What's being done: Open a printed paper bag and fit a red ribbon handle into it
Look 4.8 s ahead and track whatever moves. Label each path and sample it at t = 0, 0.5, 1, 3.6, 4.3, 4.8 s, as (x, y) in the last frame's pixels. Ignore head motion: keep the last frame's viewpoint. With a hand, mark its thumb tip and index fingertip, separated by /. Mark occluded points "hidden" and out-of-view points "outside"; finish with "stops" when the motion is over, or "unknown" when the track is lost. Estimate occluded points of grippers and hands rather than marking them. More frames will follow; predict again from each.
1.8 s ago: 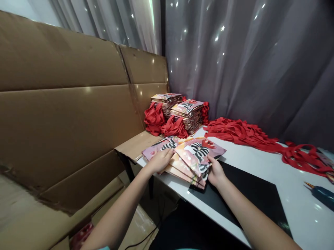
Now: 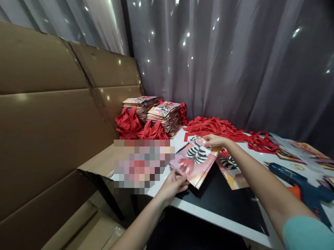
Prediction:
thick stack of printed paper bags: (144, 162) (144, 162) (142, 171) (109, 151) stops
thin stack of printed paper bags: (194, 160) (194, 161) (194, 161) (198, 158) (183, 142) (183, 141)
printed pink paper bag: (233, 171) (233, 171) (233, 171) (233, 171) (233, 171) (228, 164)
left hand: (189, 174)/(186, 172) (133, 144)/(128, 150) (147, 151)/(144, 160) (189, 175)/(186, 154) (173, 150)/(172, 143) unknown

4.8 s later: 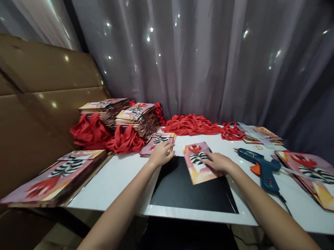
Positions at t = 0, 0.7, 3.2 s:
thin stack of printed paper bags: (160, 146) (159, 144) (167, 150)
printed pink paper bag: (201, 162) (194, 180) (197, 146)
right hand: (204, 157)/(204, 153) (206, 158)/(207, 159) (192, 163)/(197, 146)

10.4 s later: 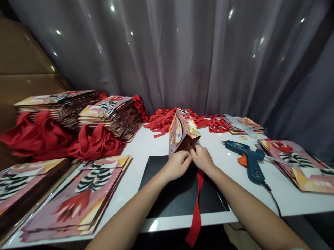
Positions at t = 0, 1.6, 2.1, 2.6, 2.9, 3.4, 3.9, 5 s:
printed pink paper bag: (183, 133) (161, 134) (161, 135) (161, 136) (164, 137) (165, 137) (171, 136) (172, 135)
red ribbon handle: (198, 198) (201, 191) (201, 192) (201, 194) (201, 195) (203, 196) (201, 196) (205, 199)
left hand: (190, 156)/(190, 163) (163, 136)/(169, 139) unknown

